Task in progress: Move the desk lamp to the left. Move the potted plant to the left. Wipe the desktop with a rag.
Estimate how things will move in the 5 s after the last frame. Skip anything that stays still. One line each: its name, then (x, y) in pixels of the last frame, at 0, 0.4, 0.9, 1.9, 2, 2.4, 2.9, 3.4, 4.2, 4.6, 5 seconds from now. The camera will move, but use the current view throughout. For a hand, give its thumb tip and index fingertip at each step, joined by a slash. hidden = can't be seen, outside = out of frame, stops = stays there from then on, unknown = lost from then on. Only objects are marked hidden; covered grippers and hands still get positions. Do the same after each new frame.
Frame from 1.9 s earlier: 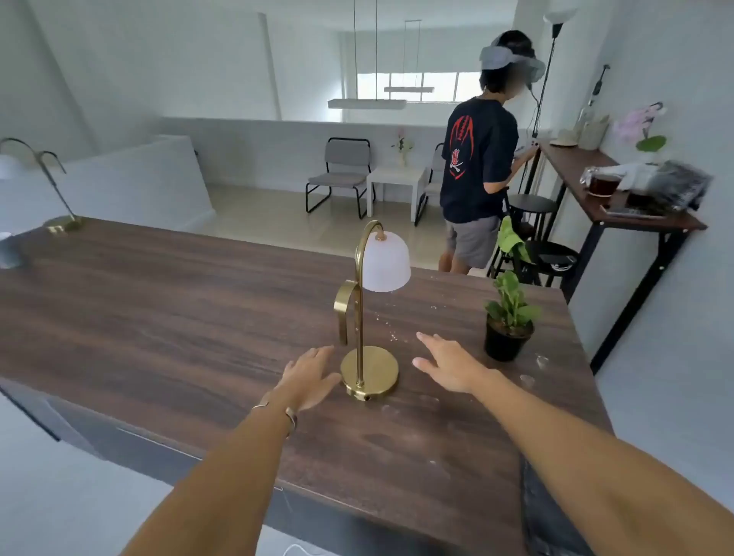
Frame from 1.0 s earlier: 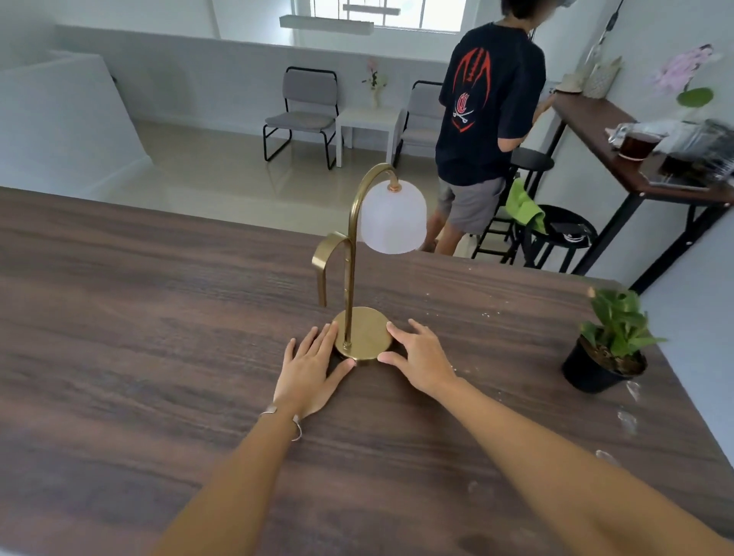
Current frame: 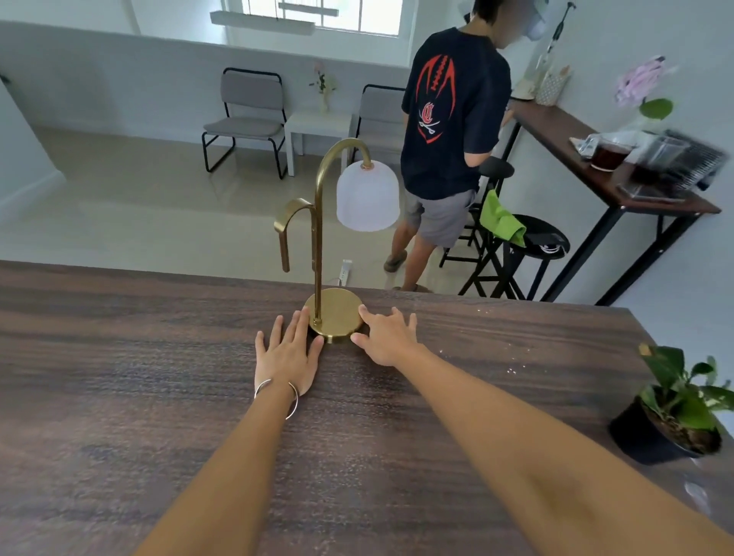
small green plant in black pot: (674, 413) (674, 413) (674, 413) (372, 360) (342, 362) (320, 348) stops
left hand: (318, 334)/(302, 308) (355, 398)/(342, 378) (668, 458)/(637, 433) (362, 393)/(341, 371) (329, 393)/(312, 374) (304, 380)/(289, 363) outside/(374, 552) outside outside outside outside
right hand: (352, 333)/(363, 305) (507, 464)/(498, 434) (729, 449)/(715, 423) (396, 386)/(403, 351) (364, 386)/(374, 352) (344, 381)/(354, 347) outside outside/(594, 495) outside outside/(614, 519) outside

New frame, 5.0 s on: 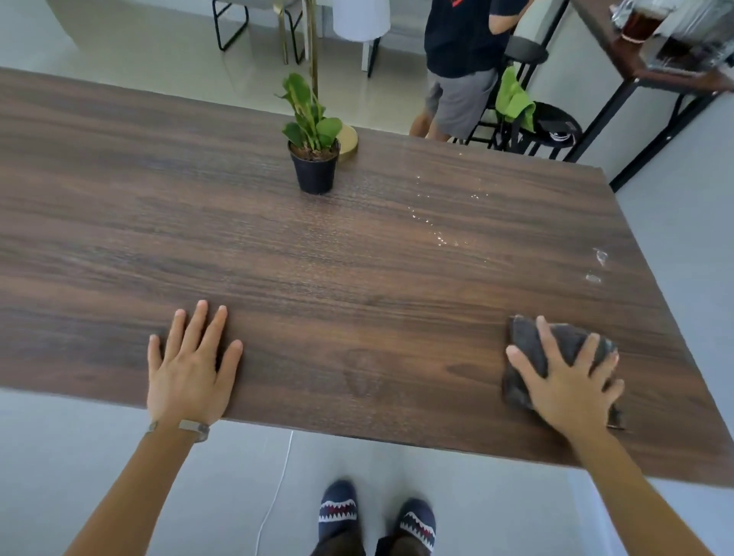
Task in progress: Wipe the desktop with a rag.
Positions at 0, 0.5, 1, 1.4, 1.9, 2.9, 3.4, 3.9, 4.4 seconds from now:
dark gray folded rag: (562, 369) (432, 379) (351, 370) (343, 284) (423, 281) (506, 416) (501, 403) (698, 372) (722, 411)
left hand: (235, 341)/(220, 309) (230, 339)/(220, 305) (232, 340)/(220, 304) (231, 340)/(221, 305) (232, 340)/(223, 305) (291, 319)/(273, 288) (400, 336)/(377, 304) (400, 335)/(369, 302) (386, 329)/(363, 297)
right hand: (513, 348)/(540, 323) (389, 384)/(404, 335) (306, 385)/(317, 334) (299, 281)/(324, 246) (379, 263)/(412, 242) (453, 404)/(474, 363) (435, 403)/(455, 350) (628, 351)/(637, 315) (663, 388)/(666, 347)

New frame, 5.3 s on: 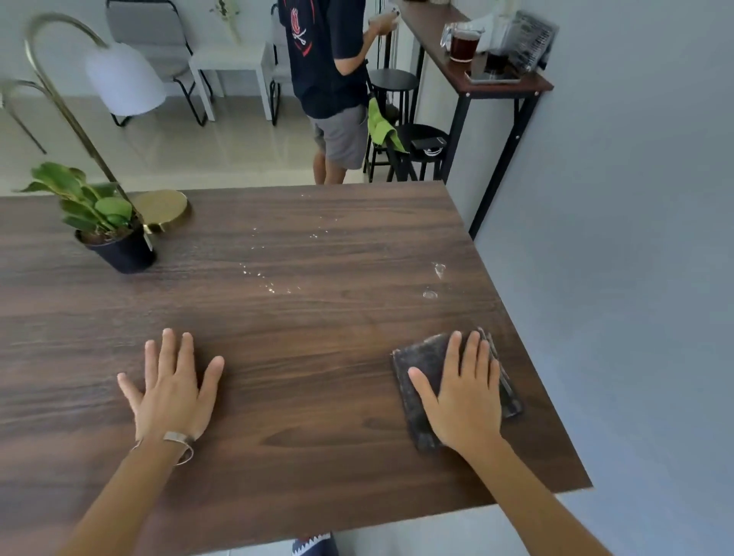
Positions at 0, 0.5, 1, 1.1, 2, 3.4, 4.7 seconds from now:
dark gray folded rag: (453, 387) (363, 333) (365, 270) (368, 315) (466, 300) (278, 229) (213, 314)
left hand: (217, 360)/(185, 337) (232, 340)/(194, 318) (234, 338)/(195, 316) (234, 326)/(192, 309) (250, 310)/(196, 305) (172, 325)/(122, 319) (125, 335)/(85, 322)
right hand: (412, 367)/(457, 337) (326, 330)/(362, 290) (330, 262)/(366, 236) (333, 309)/(365, 275) (429, 285)/(464, 257) (240, 225)/(262, 204) (174, 328)/(178, 292)

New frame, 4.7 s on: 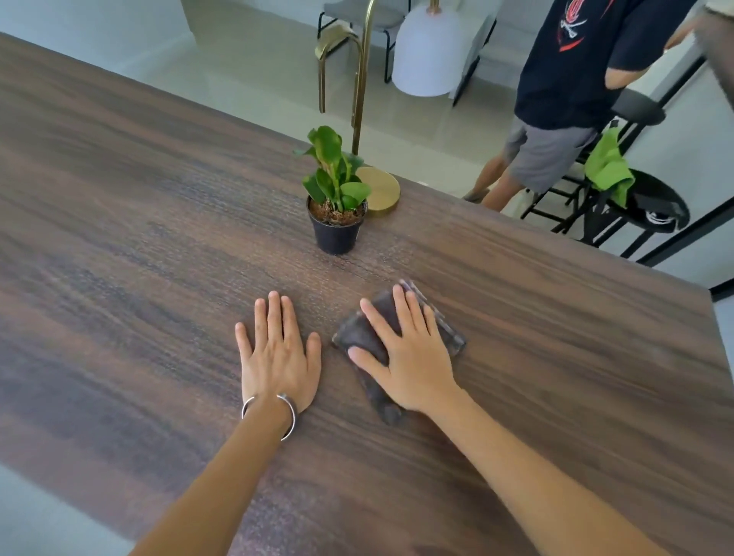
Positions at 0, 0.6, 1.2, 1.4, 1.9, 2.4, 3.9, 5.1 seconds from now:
dark gray folded rag: (397, 347) (403, 392) (474, 443) (646, 426) (695, 424) (667, 334) (688, 346) (669, 319)
left hand: (311, 330)/(281, 296) (307, 335)/(282, 299) (339, 322)/(313, 287) (435, 321)/(418, 280) (504, 297)/(470, 262) (506, 296)/(473, 259) (505, 296)/(472, 259) (411, 299)/(385, 256)
right hand: (358, 346)/(368, 301) (361, 392)/(375, 338) (432, 438)/(451, 381) (605, 388)/(638, 363) (656, 387)/(679, 359) (627, 310)/(646, 287) (655, 317)/(687, 301) (629, 287)/(664, 282)

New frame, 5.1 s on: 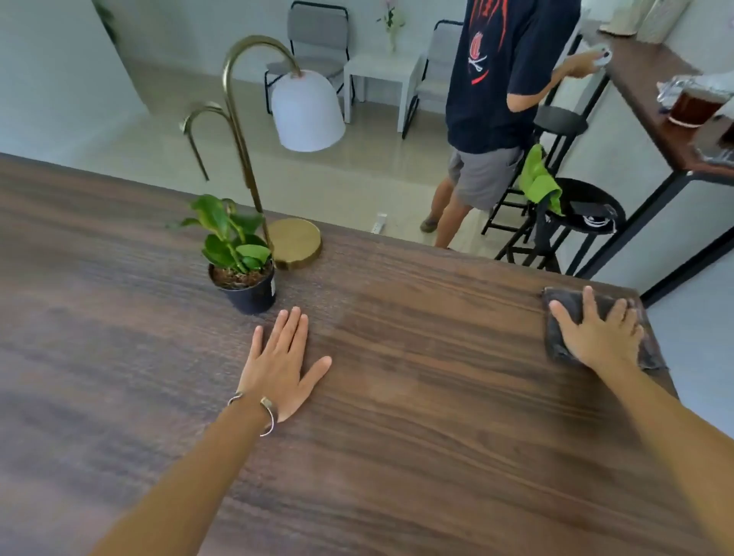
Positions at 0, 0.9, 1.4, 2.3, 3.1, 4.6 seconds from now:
dark gray folded rag: (599, 329) (440, 256) (553, 293) (393, 264) (357, 274) (591, 402)
left hand: (327, 353)/(302, 310) (322, 349)/(301, 307) (323, 347)/(301, 306) (255, 374)/(238, 332) stops
right hand: (553, 302)/(589, 291) (410, 231)/(441, 231) (520, 265)/(561, 271) (357, 249)/(383, 234) (324, 272)/(345, 237) (547, 367)/(598, 350)

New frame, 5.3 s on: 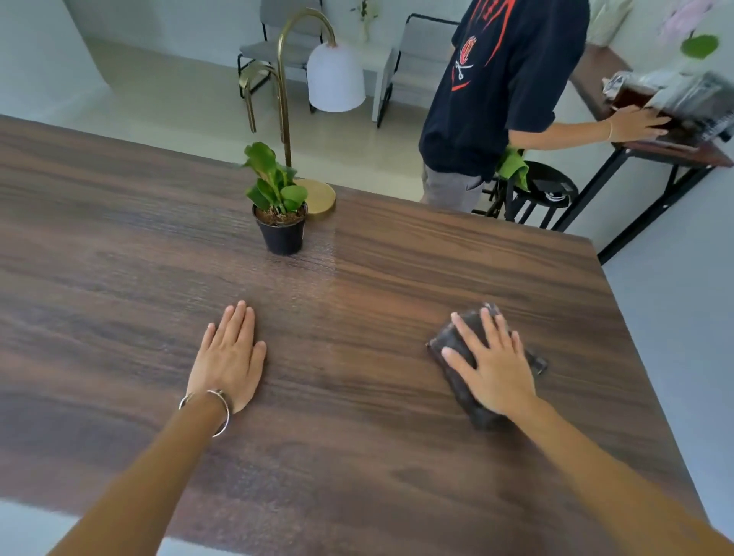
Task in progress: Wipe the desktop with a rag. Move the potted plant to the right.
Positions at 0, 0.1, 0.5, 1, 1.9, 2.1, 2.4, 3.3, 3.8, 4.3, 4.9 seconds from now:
dark gray folded rag: (484, 363) (487, 323) (444, 440) (363, 395) (360, 270) (330, 335) (523, 479) (472, 551) outside outside hidden
left hand: (257, 339)/(244, 306) (252, 345)/(239, 312) (253, 347)/(239, 315) (255, 349)/(242, 316) (253, 348)/(242, 313) (255, 347)/(247, 313) (270, 367)/(266, 329) (325, 460)/(314, 403) (396, 505)/(343, 443) (368, 450)/(327, 399) (247, 230)/(240, 220)
right hand: (449, 349)/(458, 314) (451, 299)/(473, 280) (403, 437)/(399, 384) (334, 401)/(337, 354) (334, 255)/(355, 236) (304, 319)/(322, 287) (479, 438)/(506, 401) (421, 503)/(444, 450) (571, 497)/(630, 476) (547, 448)/(583, 397) (309, 241)/(314, 239)

